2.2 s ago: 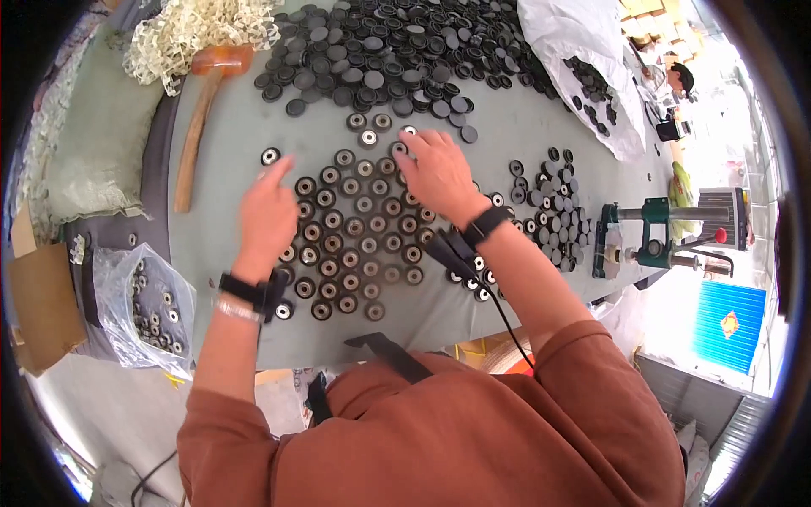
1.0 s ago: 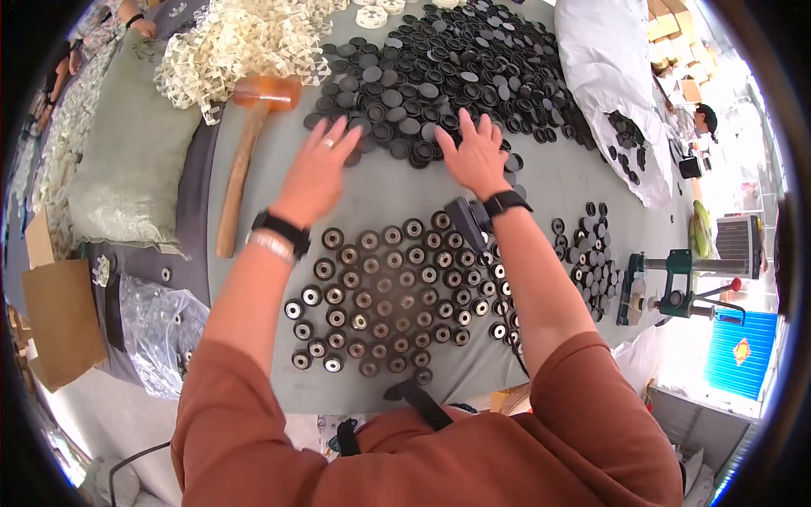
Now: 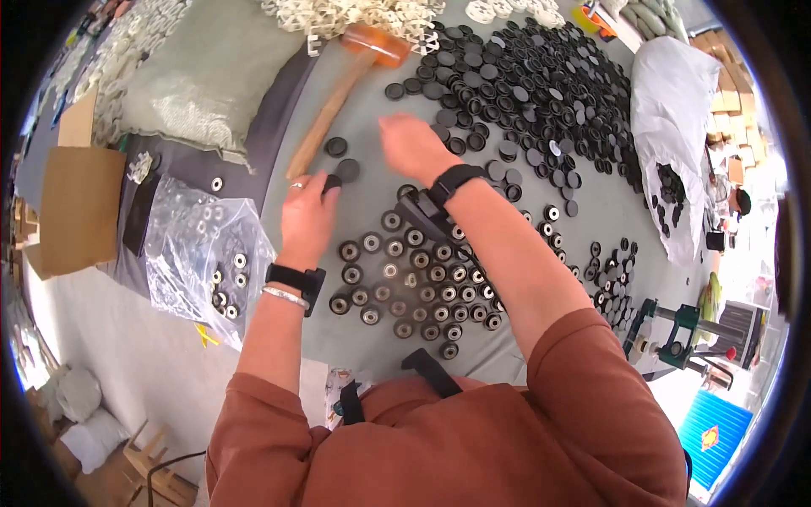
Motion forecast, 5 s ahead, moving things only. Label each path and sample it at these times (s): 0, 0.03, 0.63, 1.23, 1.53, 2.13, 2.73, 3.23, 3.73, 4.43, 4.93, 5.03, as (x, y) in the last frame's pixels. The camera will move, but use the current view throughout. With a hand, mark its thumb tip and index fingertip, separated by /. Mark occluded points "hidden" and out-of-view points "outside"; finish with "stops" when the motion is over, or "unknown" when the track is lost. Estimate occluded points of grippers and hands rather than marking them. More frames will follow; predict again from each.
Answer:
black plastic cap: (331, 185) (331, 186) (326, 202) (321, 195) stops
black plastic cap: (336, 147) (336, 147) (336, 147) (336, 147) (337, 147) (337, 157) (338, 168) stops
black plastic cap: (347, 170) (347, 170) (340, 209) (352, 208) (359, 208) stops
black plastic cap: hidden hidden hidden hidden hidden hidden hidden hidden hidden (404, 142) (596, 247) (616, 284)
left hand: (323, 191)/(323, 176) (325, 190)/(324, 176) (330, 212)/(322, 193) (327, 211)/(308, 188) (352, 180)/(332, 155) (370, 185)/(363, 180) (359, 213)/(362, 215) (353, 232)/(356, 236) (363, 173)/(359, 170) (387, 156)/(381, 129) (419, 147)/(415, 132) (439, 136)/(440, 120)
right hand: (382, 142)/(379, 128) (381, 140)/(377, 127) (364, 157)/(365, 160) (363, 202)/(364, 197) (425, 144)/(431, 137) (405, 153)/(405, 135) (575, 227)/(581, 216) (413, 149)/(417, 134) (388, 143)/(387, 130) (406, 146)/(407, 133) (590, 252)/(599, 242) (612, 287)/(621, 279)

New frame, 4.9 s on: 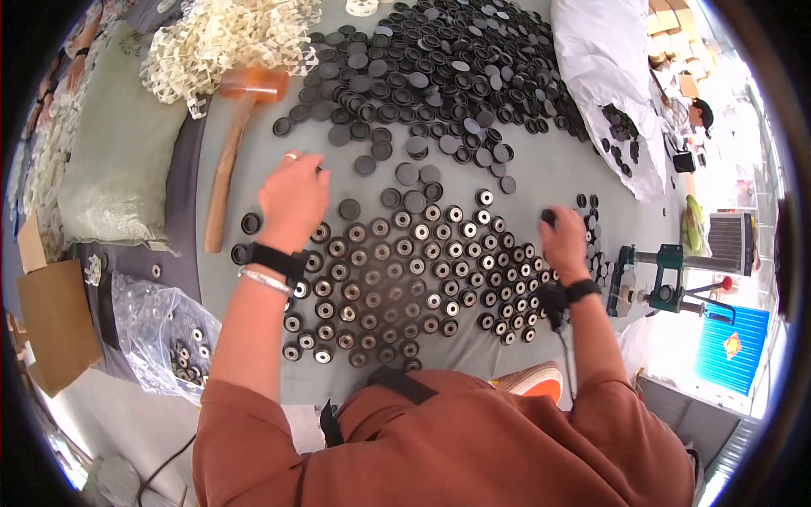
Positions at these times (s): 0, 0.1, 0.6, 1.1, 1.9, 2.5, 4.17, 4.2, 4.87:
black plastic cap: hidden hidden (298, 147) (277, 192) stops
black plastic cap: (549, 217) (584, 247) hidden hidden hidden hidden hidden hidden hidden
left hand: (322, 175)/(315, 160) (339, 157)/(337, 139) (296, 140)/(291, 138) (277, 188)/(276, 177) (351, 208)/(347, 189) (332, 220)/(315, 207) (347, 320)/(347, 314) (347, 321)/(347, 314) (345, 327)/(347, 323)
right hand: (544, 224)/(551, 211) (579, 251)/(588, 241) (391, 161)/(391, 143) (376, 191)/(371, 187) (381, 194)/(384, 175) (431, 130)/(425, 136) (419, 208)/(415, 188) (420, 208)/(415, 188) (429, 186)/(429, 175)

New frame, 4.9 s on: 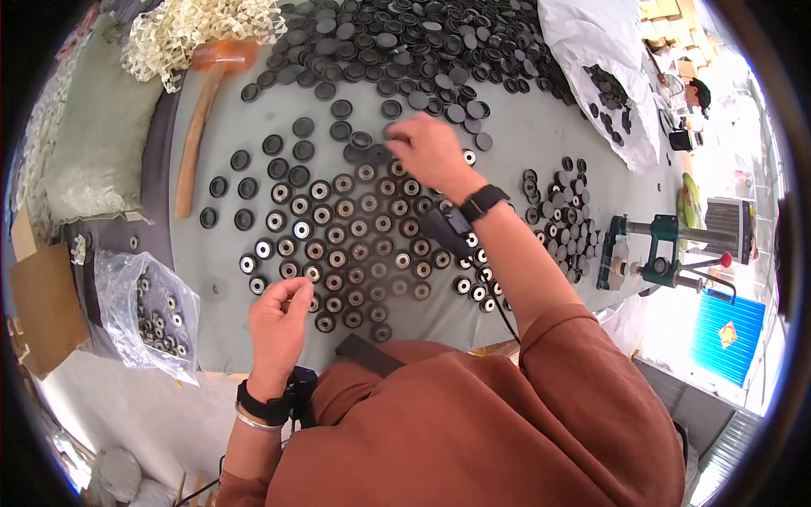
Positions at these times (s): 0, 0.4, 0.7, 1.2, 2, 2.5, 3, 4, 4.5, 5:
black plastic cap: hidden hidden (381, 155) (416, 122) (577, 185) hidden hidden hidden hidden hidden
right hand: (398, 142)/(398, 132) (374, 134)/(368, 117) (388, 163)/(385, 140) (429, 127)/(422, 117) (572, 179)/(574, 174) (391, 132)/(399, 124) (414, 114)/(422, 105) (393, 136)/(395, 138) (435, 144)/(442, 125) (461, 166)/(465, 153)

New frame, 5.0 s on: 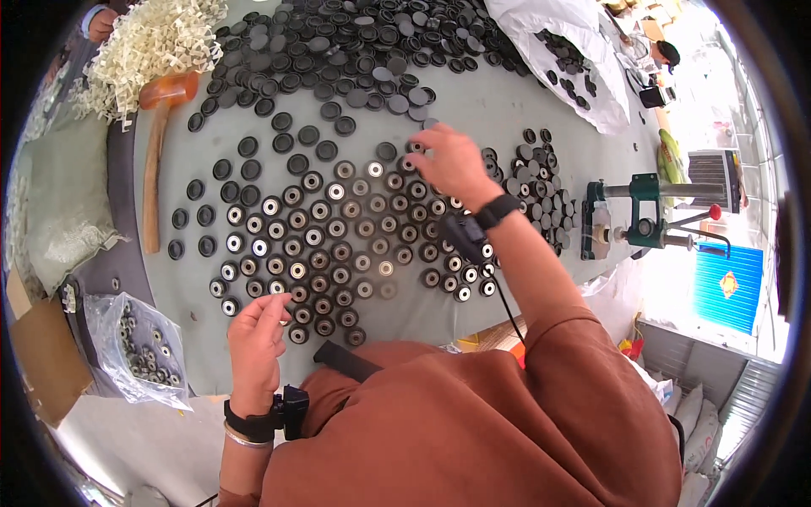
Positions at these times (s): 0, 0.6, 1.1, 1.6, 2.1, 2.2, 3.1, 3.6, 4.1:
left hand: (276, 301)/(285, 299) (273, 305)/(282, 303) (269, 305)/(278, 303) (247, 276)/(302, 263) (198, 377)/(171, 381) (167, 397)/(142, 415) (123, 385)/(117, 377) (162, 380)/(159, 372) (175, 377)/(174, 371)
right hand: (412, 158)/(415, 144) (355, 148)/(342, 130) (369, 114)/(363, 114) (295, 317)/(275, 303) (183, 325)/(184, 330) (164, 345)/(162, 343) (121, 323)/(118, 314) (146, 333)/(120, 313) (158, 334)/(142, 325)

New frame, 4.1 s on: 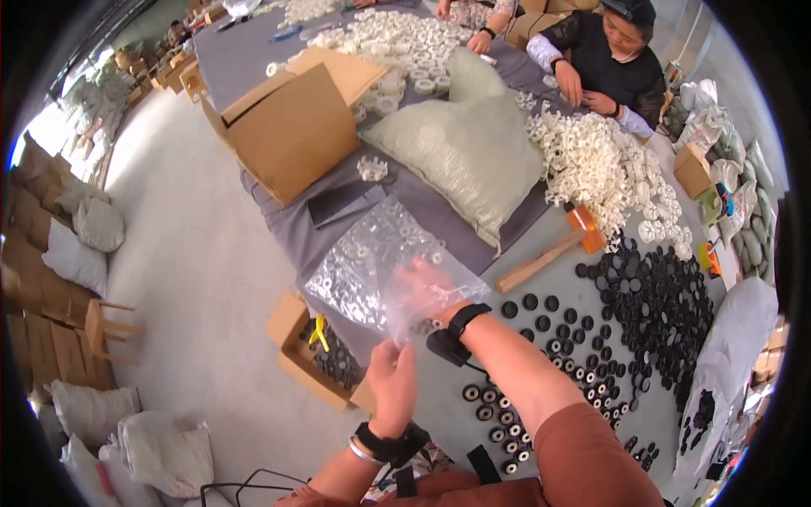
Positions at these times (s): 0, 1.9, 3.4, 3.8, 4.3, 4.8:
clear plastic bag of metal inserts: (390, 273) (413, 287) stops
round metal insert: hidden hidden hidden hidden (502, 365) (529, 296)
handful of metal inserts: hidden (463, 395) (469, 385) (474, 362) (484, 372) (483, 374)
left hand: (405, 346)/(402, 340) (463, 369)/(473, 375) (469, 359)/(485, 360) (469, 334)/(491, 336) (483, 340)/(504, 347) (483, 345)/(500, 352)
right hand: (404, 299)/(397, 275) (525, 328)/(526, 328) (511, 301)/(510, 300) (501, 323)/(504, 313) (509, 369)/(504, 367) (529, 293)/(531, 294)

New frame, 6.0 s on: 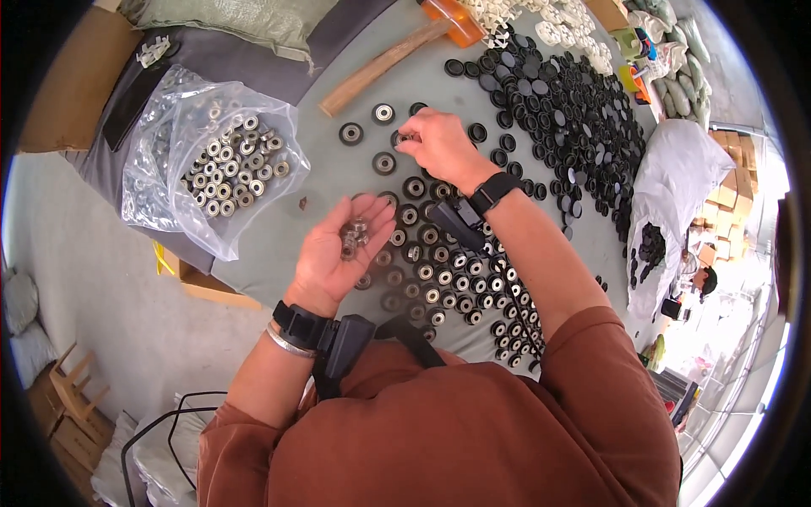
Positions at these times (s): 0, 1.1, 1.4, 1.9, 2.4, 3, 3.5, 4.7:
round metal insert: hidden hidden hidden hidden hidden (469, 129) (450, 125) (457, 127)
handful of metal inserts: (354, 237) (372, 229) (372, 216) (390, 234) (388, 227) (400, 225) (395, 214) (405, 234)
left hand: (342, 197)/(372, 199) (359, 185)/(394, 187) (355, 172)/(394, 171) (386, 185)/(418, 198) (382, 184)/(414, 184) (399, 195)/(417, 198) (389, 181)/(417, 182) (396, 188)/(433, 198)
right hand: (401, 146)/(404, 134) (418, 115)/(422, 104) (416, 119)/(418, 104) (447, 165)/(444, 154) (440, 157)/(444, 148) (454, 137)/(458, 126) (445, 130)/(450, 120) (424, 238)/(416, 221)

